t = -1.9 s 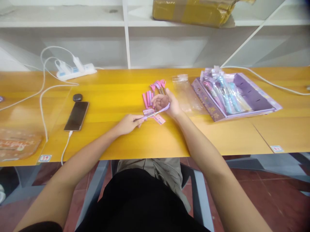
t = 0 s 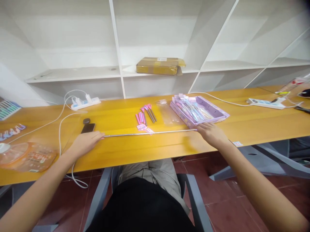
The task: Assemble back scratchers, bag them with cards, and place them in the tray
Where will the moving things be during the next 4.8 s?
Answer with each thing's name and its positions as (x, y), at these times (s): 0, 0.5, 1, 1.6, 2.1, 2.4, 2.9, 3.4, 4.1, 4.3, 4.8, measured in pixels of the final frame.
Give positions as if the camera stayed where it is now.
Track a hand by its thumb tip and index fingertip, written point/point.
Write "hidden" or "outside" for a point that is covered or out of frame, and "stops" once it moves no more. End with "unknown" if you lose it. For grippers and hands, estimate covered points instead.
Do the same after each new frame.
purple telescopic back scratcher with handle: (149, 133) (154, 134) (153, 132) (145, 136) (149, 131) (154, 136) (152, 137) (151, 133) (140, 137) stops
left hand: (102, 136)/(103, 136) (105, 141)/(105, 140) (134, 137)/(132, 137) (138, 138)/(136, 139) (119, 134)/(119, 134) (95, 138)/(97, 140) (103, 140)/(102, 141) (121, 138)/(120, 139) (131, 140)/(130, 140) (131, 140)/(129, 140) (96, 143)/(94, 144)
right hand: (197, 129)/(192, 129) (209, 134)/(200, 130) (176, 134)/(170, 132) (152, 137)/(152, 135) (178, 129)/(175, 130) (211, 135)/(205, 133) (204, 135)/(198, 133) (181, 131)/(176, 130) (149, 137)/(148, 137) (148, 137)/(149, 138) (181, 133)/(176, 133)

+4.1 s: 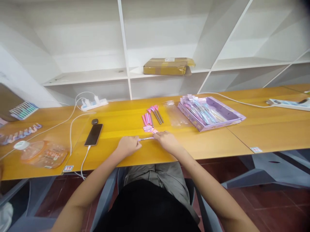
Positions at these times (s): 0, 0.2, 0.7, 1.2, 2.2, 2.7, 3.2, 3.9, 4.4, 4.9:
purple telescopic back scratcher with handle: (147, 139) (146, 138) (145, 138) (152, 145) (143, 130) (144, 123) (145, 123) (145, 124) (141, 121) (143, 119)
clear plastic bag: (174, 113) (174, 113) (174, 113) (174, 113) (174, 113) (174, 113) (171, 111) (170, 112) (164, 110) (137, 117)
left hand: (138, 142)/(136, 141) (137, 141)/(136, 141) (103, 143)/(102, 144) (101, 150)/(100, 152) (137, 134)/(135, 135) (140, 128)/(140, 132) (141, 129)/(142, 131) (141, 129)/(142, 131) (139, 128)/(139, 124) (146, 129)/(145, 131)
right hand: (155, 139)/(155, 139) (155, 139)/(155, 140) (190, 136)/(184, 135) (207, 146)/(201, 142) (155, 130)/(153, 130) (169, 114)/(168, 115) (171, 120)/(177, 117) (173, 120)/(175, 115) (170, 114)/(169, 112) (147, 125)/(148, 128)

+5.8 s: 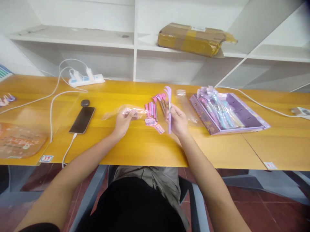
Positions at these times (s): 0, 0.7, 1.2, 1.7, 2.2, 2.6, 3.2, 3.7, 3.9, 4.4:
purple telescopic back scratcher with handle: (170, 111) (153, 119) (149, 119) (143, 115) (143, 114) (139, 117) (131, 118) (130, 112) (131, 111) (132, 110)
clear plastic bag: (126, 113) (123, 111) (128, 113) (118, 107) (120, 106) (124, 111) (123, 114) (127, 108) (130, 108) (132, 109)
left hand: (135, 109)/(134, 113) (133, 107)/(132, 111) (141, 114)/(140, 113) (129, 105)/(128, 107) (131, 107)/(130, 109) (139, 113)/(140, 115) (148, 121)/(148, 121) (149, 124)/(151, 127) (146, 119)/(148, 123) (143, 121)/(143, 122)
right hand: (171, 108)/(164, 105) (155, 120)/(151, 124) (151, 122)/(148, 118) (155, 121)/(152, 118) (163, 126)/(155, 118) (154, 127)/(153, 118) (149, 126)/(156, 123) (143, 129)/(149, 124) (150, 122)/(149, 121) (150, 125)/(149, 124)

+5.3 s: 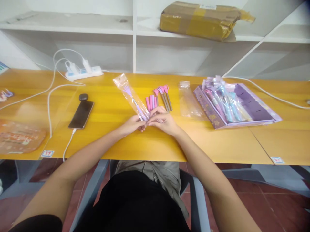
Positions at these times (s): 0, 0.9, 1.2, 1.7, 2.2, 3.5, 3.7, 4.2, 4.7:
purple telescopic back scratcher with handle: (134, 104) (138, 105) (138, 106) (151, 112) (149, 126) (139, 151) stops
clear plastic bag: (131, 99) (134, 100) (134, 100) (152, 108) (150, 124) (140, 149) stops
small pink and purple card: hidden hidden hidden hidden hidden (152, 117) (153, 115) (156, 108) (152, 115)
left hand: (149, 123)/(147, 122) (152, 127)/(148, 129) (151, 125)/(148, 128) (152, 132)/(147, 134) (150, 123)/(150, 122) (144, 111)/(137, 123) (144, 111)/(137, 123) (145, 112)/(140, 124) (147, 115)/(145, 122)
right hand: (148, 125)/(147, 124) (147, 125)/(148, 113) (148, 122)/(151, 123) (157, 110)/(155, 110) (151, 120)/(151, 118) (153, 121)/(155, 114) (152, 119)/(155, 113) (159, 107)/(159, 110) (154, 115)/(158, 115)

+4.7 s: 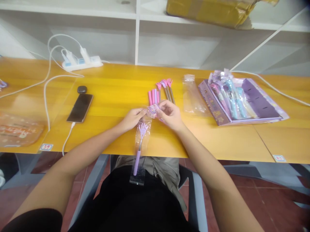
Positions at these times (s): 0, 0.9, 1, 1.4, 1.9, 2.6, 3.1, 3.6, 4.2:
small pink and purple card: (155, 110) (154, 108) (152, 109) (151, 109) (150, 111) (148, 113) (148, 114) (151, 114) (151, 114)
left hand: (149, 109)/(147, 117) (152, 115)/(148, 120) (152, 114)/(148, 119) (152, 117)/(149, 120) (152, 118)/(149, 119) (152, 119)/(149, 120) (153, 118)/(152, 114) (155, 122)/(147, 103) (153, 126)/(153, 108)
right hand: (157, 110)/(160, 110) (157, 110)/(160, 107) (155, 112)/(159, 109) (153, 110)/(155, 107) (152, 111)/(151, 108) (151, 113)/(150, 111) (154, 114)/(150, 113) (158, 107)/(151, 108) (158, 108)/(151, 107)

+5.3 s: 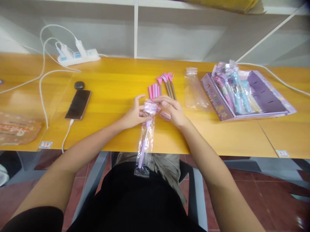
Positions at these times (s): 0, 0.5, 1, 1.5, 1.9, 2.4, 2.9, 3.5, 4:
purple telescopic back scratcher with handle: (144, 143) (144, 143) (144, 145) (144, 144) (145, 140) (149, 125) (179, 92) (224, 85) (226, 84)
clear plastic bag: (145, 140) (145, 141) (145, 143) (145, 141) (146, 138) (148, 121) (179, 87) (223, 81) (225, 81)
small pink and purple card: (151, 108) (150, 110) (152, 109) (152, 108) (148, 105) (136, 93) (179, 51) (218, 64) (223, 63)
left hand: (153, 119)/(147, 96) (153, 120)/(150, 107) (153, 122)/(150, 114) (153, 120)/(153, 112) (151, 116)/(148, 108) (143, 101)/(132, 98) (137, 96)/(131, 97) (146, 109)/(145, 109) (144, 109)/(145, 110)
right hand: (162, 103)/(151, 103) (156, 105)/(151, 103) (149, 111)/(150, 105) (152, 110)/(149, 103) (153, 108)/(152, 100) (148, 125)/(150, 120) (175, 98)/(175, 89) (221, 92)/(230, 84) (225, 88)/(234, 78)

